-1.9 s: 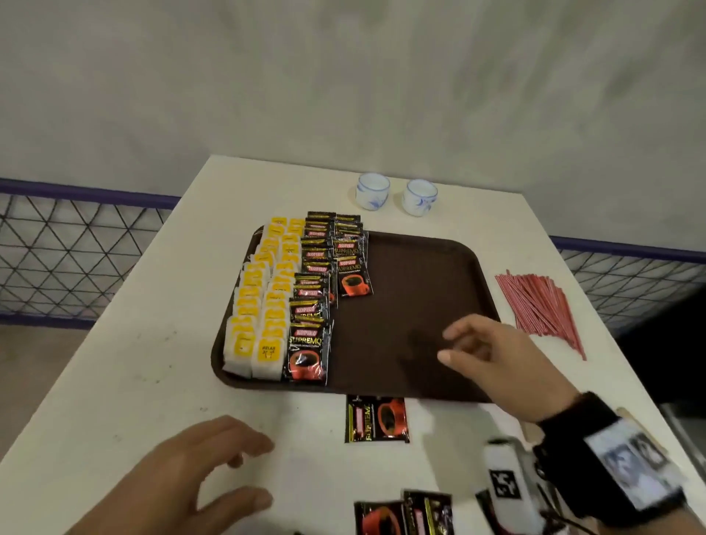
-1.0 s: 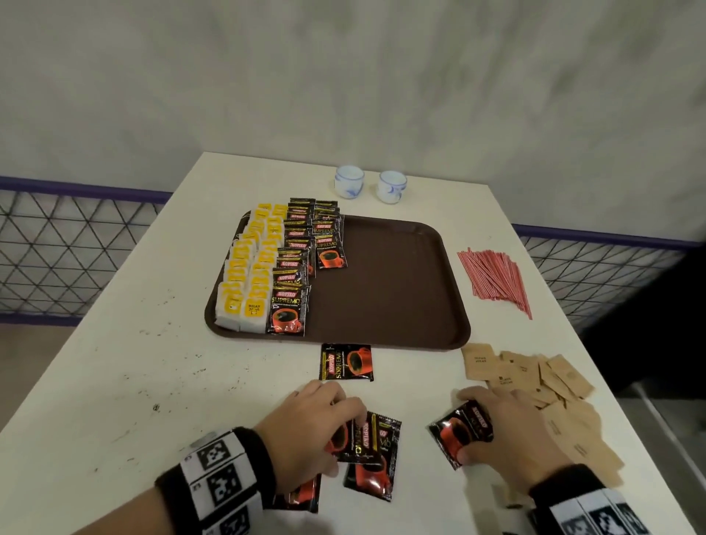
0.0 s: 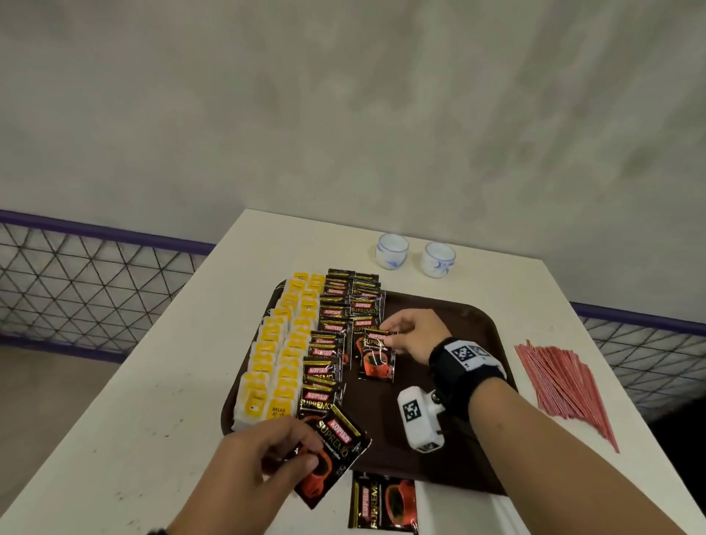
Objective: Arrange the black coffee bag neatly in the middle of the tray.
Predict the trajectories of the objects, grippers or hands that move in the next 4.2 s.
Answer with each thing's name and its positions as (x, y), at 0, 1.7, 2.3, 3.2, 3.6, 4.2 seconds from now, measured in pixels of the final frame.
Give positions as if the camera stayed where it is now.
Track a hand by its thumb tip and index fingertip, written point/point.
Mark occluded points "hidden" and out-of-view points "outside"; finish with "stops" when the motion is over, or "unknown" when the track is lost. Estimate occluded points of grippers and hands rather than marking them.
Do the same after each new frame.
black coffee bag: (328, 454) (368, 362) (366, 371) (366, 371) (366, 371) hidden
black coffee bag: (384, 503) (395, 519) (365, 490) (356, 471) (387, 387) (370, 376)
left hand: (317, 464)/(325, 448) outside (361, 489)/(364, 465) (356, 444)/(379, 431) outside/(319, 509) outside
right hand: (385, 341)/(379, 332) (382, 370)/(388, 360) (404, 367)/(405, 360) (382, 475)/(367, 467) (410, 398)/(408, 395) (391, 379)/(396, 377)

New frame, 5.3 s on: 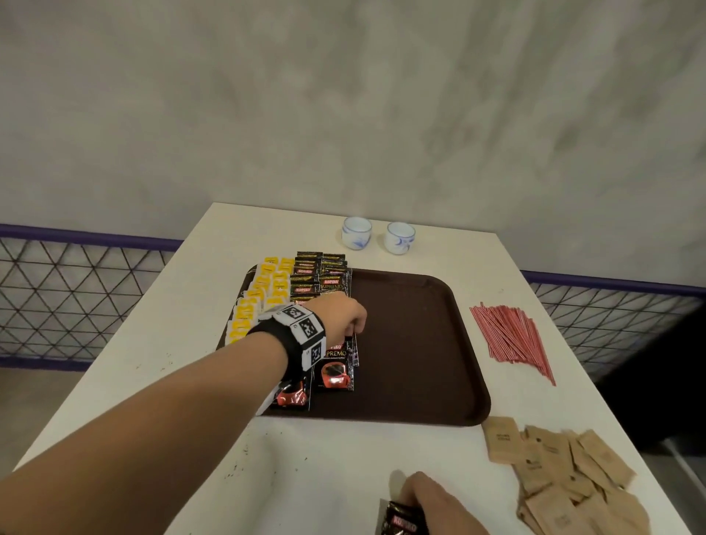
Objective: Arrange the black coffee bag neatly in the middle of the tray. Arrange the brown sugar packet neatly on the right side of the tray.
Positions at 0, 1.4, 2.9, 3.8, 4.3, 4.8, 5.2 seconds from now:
black coffee bag: (404, 521) (356, 366) (332, 381) stops
left hand: (335, 329)/(354, 331) (320, 430)/(317, 435) (295, 433)/(317, 431) (534, 507)/(537, 490) unknown
right hand: (374, 481)/(405, 497) (374, 348)/(364, 341) outside (604, 526)/(604, 504) unknown

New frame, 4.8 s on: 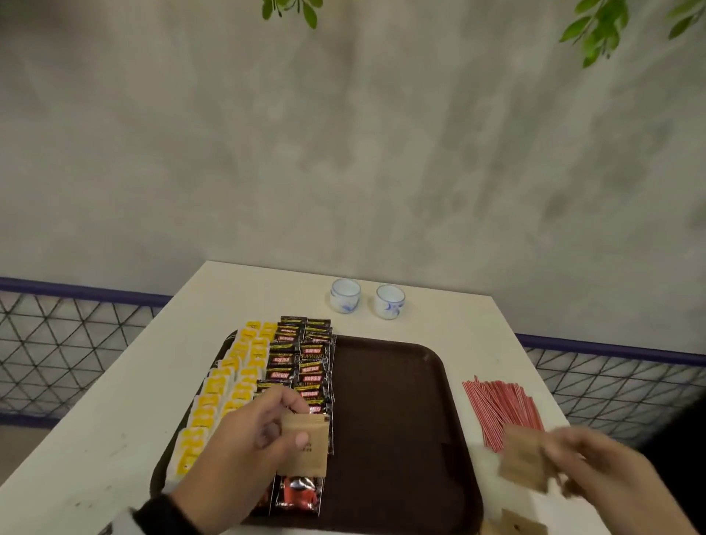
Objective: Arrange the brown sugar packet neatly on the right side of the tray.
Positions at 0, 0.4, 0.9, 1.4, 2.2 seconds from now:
brown sugar packet: hidden (361, 346) (353, 342) (347, 333) (347, 333)
brown sugar packet: hidden (298, 420) (304, 419) (306, 403) hidden

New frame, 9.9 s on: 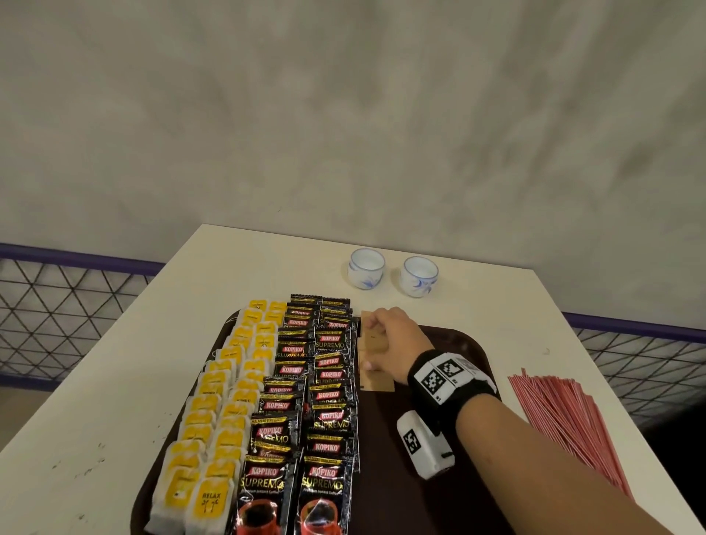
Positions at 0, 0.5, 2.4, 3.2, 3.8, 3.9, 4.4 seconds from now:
brown sugar packet: hidden hidden hidden (370, 382) (385, 380) (394, 367) (373, 370)

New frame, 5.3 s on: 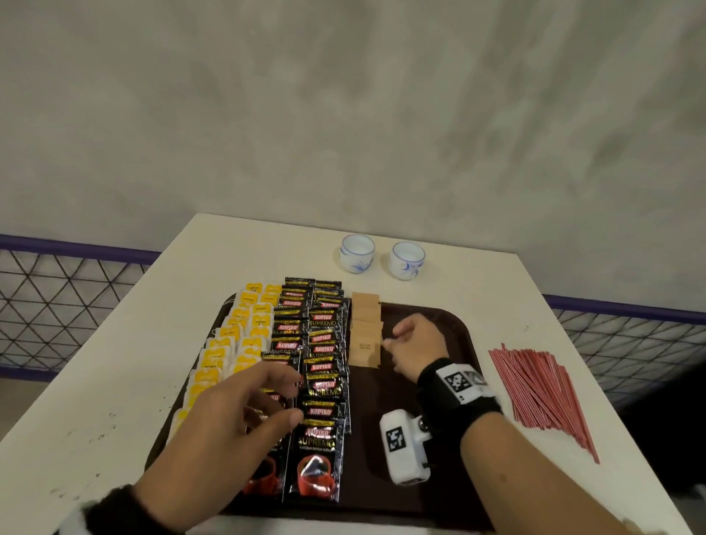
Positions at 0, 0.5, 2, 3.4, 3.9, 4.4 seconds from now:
brown sugar packet: hidden outside (370, 358) (363, 363) hidden hidden
brown sugar packet: hidden outside hidden (393, 380) (365, 368) (365, 369)
left hand: (301, 416)/(306, 390) outside unknown
right hand: (385, 342)/(395, 334) outside (381, 351)/(383, 341) (399, 393)/(402, 377) (370, 369)/(380, 361) (401, 365)/(418, 359)

